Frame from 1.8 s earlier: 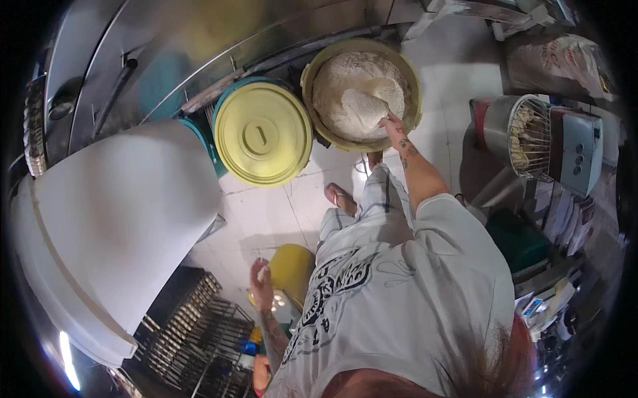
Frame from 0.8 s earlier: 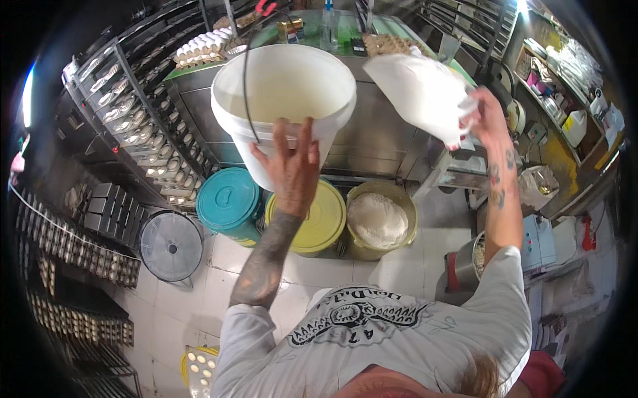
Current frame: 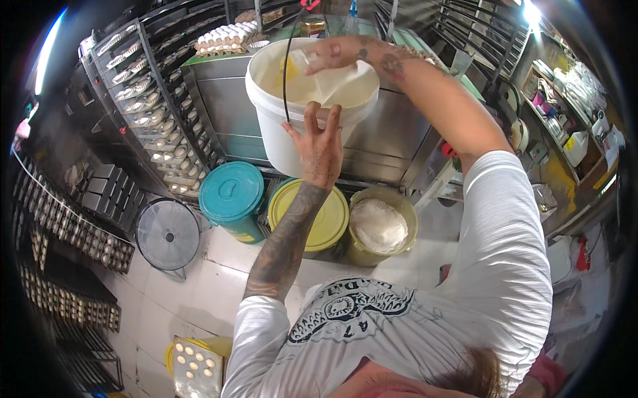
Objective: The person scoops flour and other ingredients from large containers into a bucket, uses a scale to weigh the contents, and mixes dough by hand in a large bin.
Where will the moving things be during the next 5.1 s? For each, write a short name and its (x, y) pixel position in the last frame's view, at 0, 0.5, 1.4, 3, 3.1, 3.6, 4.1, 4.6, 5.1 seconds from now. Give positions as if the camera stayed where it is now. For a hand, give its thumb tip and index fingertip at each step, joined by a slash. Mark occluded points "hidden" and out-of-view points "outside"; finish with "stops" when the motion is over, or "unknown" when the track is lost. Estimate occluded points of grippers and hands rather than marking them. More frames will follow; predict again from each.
white plastic jug scoop: (311, 80) (337, 47) (390, 237) (374, 215) (398, 215) (449, 160) (389, 58) (321, 65) (316, 77)
white plastic bucket with handle: (311, 104) (294, 103) (299, 134) (299, 134) (299, 134) (304, 105) (311, 104) (308, 111) (304, 107)
left hand: (338, 134)/(338, 108) (318, 130)/(315, 101) (286, 302)/(277, 298) (261, 212)/(247, 200) (270, 182)/(257, 167) (312, 137)/(303, 100) (343, 139)/(339, 114) (339, 138)/(337, 115) (336, 132)/(331, 107)
right hand: (307, 71)/(304, 57) (353, 20)/(353, 24) (384, 224)/(381, 229) (380, 226)/(377, 225) (407, 224)/(404, 221) (485, 168)/(484, 172) (422, 39)/(420, 45) (327, 78)/(309, 61) (315, 67)/(329, 63)

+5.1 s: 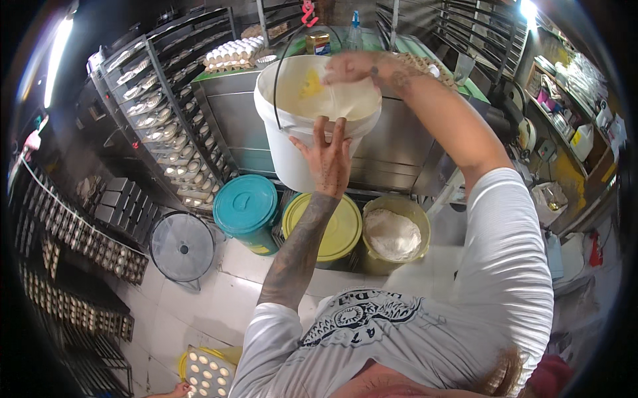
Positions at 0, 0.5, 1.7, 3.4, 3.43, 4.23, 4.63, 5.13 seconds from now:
white plastic jug scoop: (327, 90) (441, 150) (390, 243) (425, 90) (415, 80) (337, 87) (341, 70) (413, 195)
white plastic bucket with handle: (317, 119) (311, 120) (311, 120) (318, 122) (321, 121) (322, 116) (316, 119) (287, 147)
left hand: (349, 143)/(343, 119) (316, 220)/(313, 203) (305, 357)/(297, 358) (348, 149)/(346, 122) (349, 149)/(347, 122) (343, 140)/(338, 115) (333, 141)/(326, 112) (310, 250)/(311, 240)
right hand: (326, 80)/(339, 76) (469, 146)/(459, 146) (385, 238)/(388, 239) (469, 77)/(467, 86) (458, 63)/(456, 75) (326, 85)/(334, 75) (336, 52)/(345, 45) (444, 191)/(437, 192)

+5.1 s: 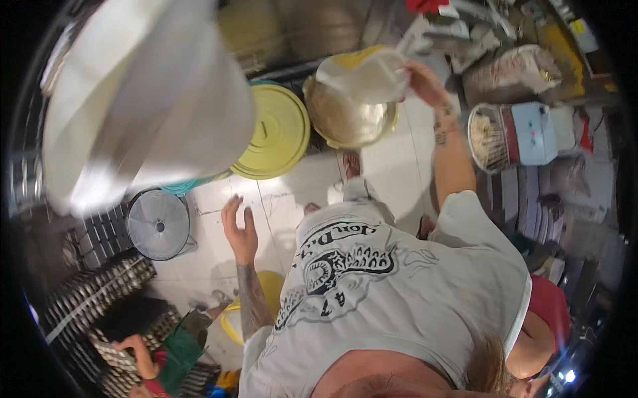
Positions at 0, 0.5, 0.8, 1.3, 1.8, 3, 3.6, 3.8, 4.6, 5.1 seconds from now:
white plastic jug scoop: (365, 76) (375, 120) (365, 107) (346, 117) (360, 122) outside hidden outside (363, 110) (344, 113)
white plastic bucket with handle: (145, 104) (145, 104) (145, 104) (145, 104) (145, 104) (165, 66) (158, 80) (160, 82) (123, 165) (123, 165)
left hand: (251, 209)/(246, 198) (279, 255)/(272, 252) (307, 295)/(300, 294) (294, 241)/(281, 236) (263, 246)/(250, 236) (198, 119)/(151, 103) (176, 137)/(126, 126) (175, 133)/(116, 117) (287, 246)/(279, 243) (295, 264)/(287, 264)
right hand: (410, 66)/(400, 65) (354, 110)/(364, 112) (350, 114)/(350, 106) (344, 116)/(346, 115) (367, 132)/(364, 129) unknown

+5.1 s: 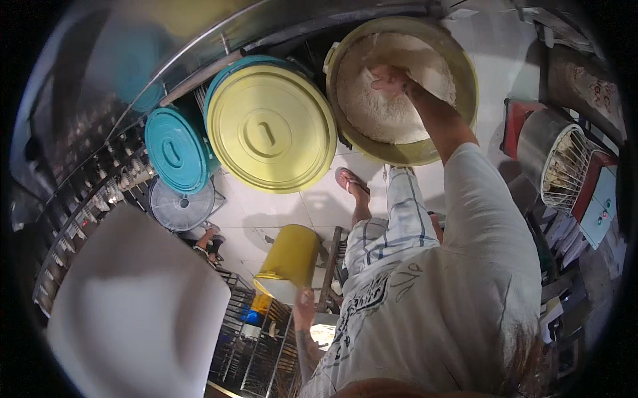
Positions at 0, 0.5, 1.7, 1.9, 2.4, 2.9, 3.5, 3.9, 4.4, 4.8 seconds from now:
white plastic jug scoop: (383, 82) (404, 110) hidden hidden hidden (463, 117) (406, 110) (394, 79) (400, 104) (409, 112)
white plastic bucket with handle: (135, 303) (135, 303) (119, 344) (119, 343) (112, 336) (134, 308) stops
left hand: (314, 295)/(308, 288) (287, 293)/(278, 281) outside outside outside (267, 303)/(256, 300) (310, 297)/(303, 288) (328, 309)/(321, 303) (306, 295)/(298, 285) (267, 292)/(259, 284)
right hand: (373, 87)/(377, 80) (414, 126)/(411, 116) unknown

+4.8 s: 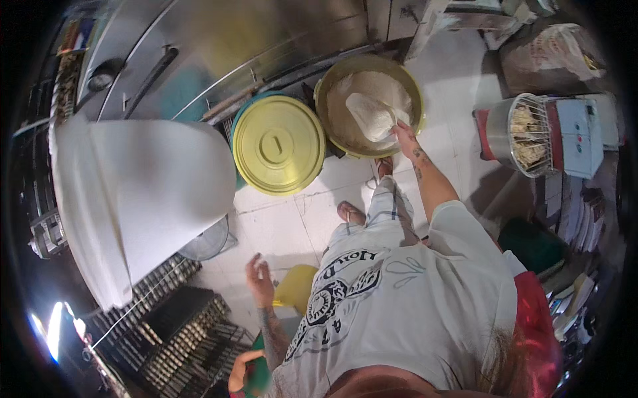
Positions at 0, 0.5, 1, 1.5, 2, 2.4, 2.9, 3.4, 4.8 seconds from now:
white plastic jug scoop: (375, 116) (420, 93) (39, 224) (36, 247) outside (374, 127) (369, 91) (366, 117) outside
white plastic bucket with handle: (135, 199) (135, 199) (125, 203) stops
left hand: (264, 265)/(258, 257) (140, 288)/(103, 298) (147, 268)/(108, 275) (138, 261)/(102, 268) (183, 264)/(154, 271) (289, 248)/(285, 240) (318, 312)/(314, 310) (304, 274)/(297, 267) (142, 265)/(99, 277)
right hand: (392, 130)/(388, 120) (509, 112)/(505, 118) unknown

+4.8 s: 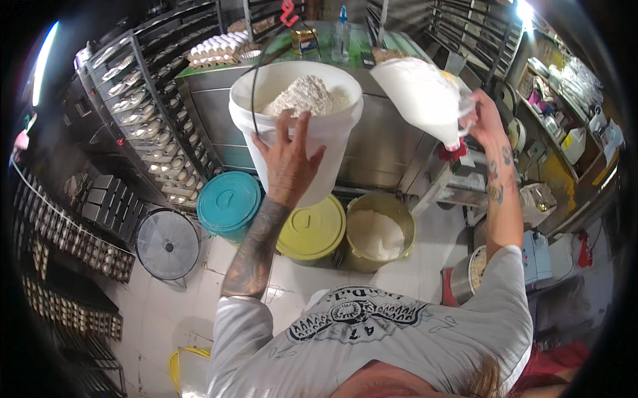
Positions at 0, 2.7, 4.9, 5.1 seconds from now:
white plastic jug scoop: (426, 98) (382, 241) (415, 105) (365, 58)
white plastic bucket with handle: (297, 127) (162, 185) (292, 129) (293, 128)
left hand: (317, 146)/(306, 112) (288, 348)/(280, 347) (307, 151)/(294, 112) (306, 144)/(295, 111)
right hand: (467, 94)/(470, 102) (371, 238)/(375, 234) (460, 94)/(460, 103) (384, 20)/(387, 35)

